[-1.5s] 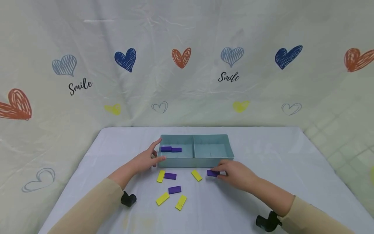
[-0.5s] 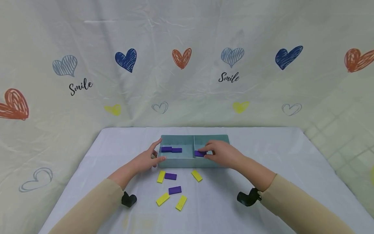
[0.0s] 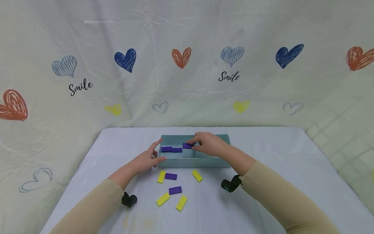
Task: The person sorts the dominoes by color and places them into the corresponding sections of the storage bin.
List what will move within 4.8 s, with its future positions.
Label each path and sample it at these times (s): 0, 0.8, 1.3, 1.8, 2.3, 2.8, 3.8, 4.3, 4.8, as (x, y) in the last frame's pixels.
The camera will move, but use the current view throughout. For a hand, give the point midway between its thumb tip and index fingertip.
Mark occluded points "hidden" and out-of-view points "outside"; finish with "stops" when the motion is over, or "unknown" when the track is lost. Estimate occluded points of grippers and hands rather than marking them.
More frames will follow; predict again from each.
purple domino: (188, 146) (176, 145) stops
right hand: (194, 148) (182, 147) stops

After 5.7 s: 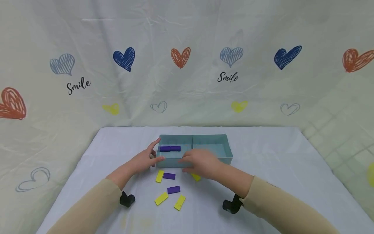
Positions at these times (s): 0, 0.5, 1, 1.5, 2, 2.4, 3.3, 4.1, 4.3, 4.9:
purple domino: (174, 190) (174, 190) (174, 190) (173, 189) (172, 187) (174, 178) (178, 150) (172, 146) (169, 146) (165, 147)
right hand: (185, 169) (182, 183) (179, 191) (179, 192) (178, 189) (181, 180) (184, 152) (177, 147) (175, 147) (170, 147)

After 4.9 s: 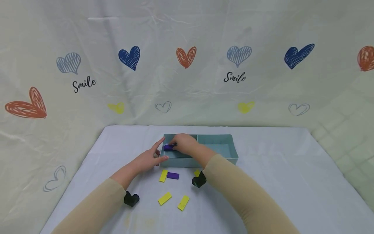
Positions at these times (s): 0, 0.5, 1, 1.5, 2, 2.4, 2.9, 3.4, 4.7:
right hand: (175, 147) (175, 147) (174, 147) (175, 148) (181, 151) (189, 162) (192, 171) (186, 178) (180, 181)

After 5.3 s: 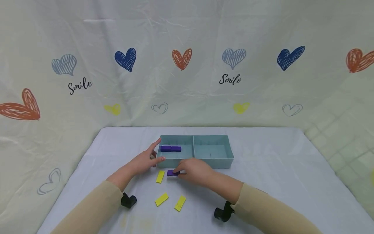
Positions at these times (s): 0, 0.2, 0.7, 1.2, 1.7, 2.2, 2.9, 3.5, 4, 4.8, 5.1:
purple domino: (173, 173) (175, 170) (181, 151) (178, 147) stops
right hand: (180, 177) (183, 173) (189, 155) (186, 150) (184, 148) (183, 147) (183, 148) (182, 147) (183, 146) (199, 148) (211, 149)

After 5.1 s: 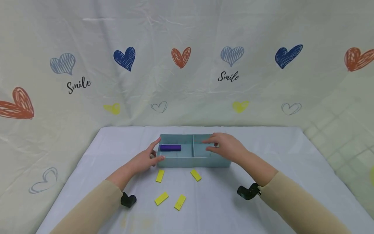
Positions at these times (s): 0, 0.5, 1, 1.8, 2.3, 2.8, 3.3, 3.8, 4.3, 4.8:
left hand: (168, 148) (168, 148) (167, 148) (167, 148) (167, 148) (164, 149) (160, 158) (160, 173) (164, 177) (166, 179)
right hand: (210, 148) (233, 149) stops

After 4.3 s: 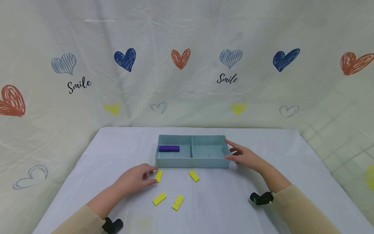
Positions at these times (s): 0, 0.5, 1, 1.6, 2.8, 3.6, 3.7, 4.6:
yellow domino: (159, 176) (159, 177) (158, 175) (157, 175) (154, 166) (170, 152) (172, 151) (200, 147)
left hand: (163, 178) (165, 179) (162, 178) (160, 178) (156, 170) (172, 155) (174, 154) (203, 149)

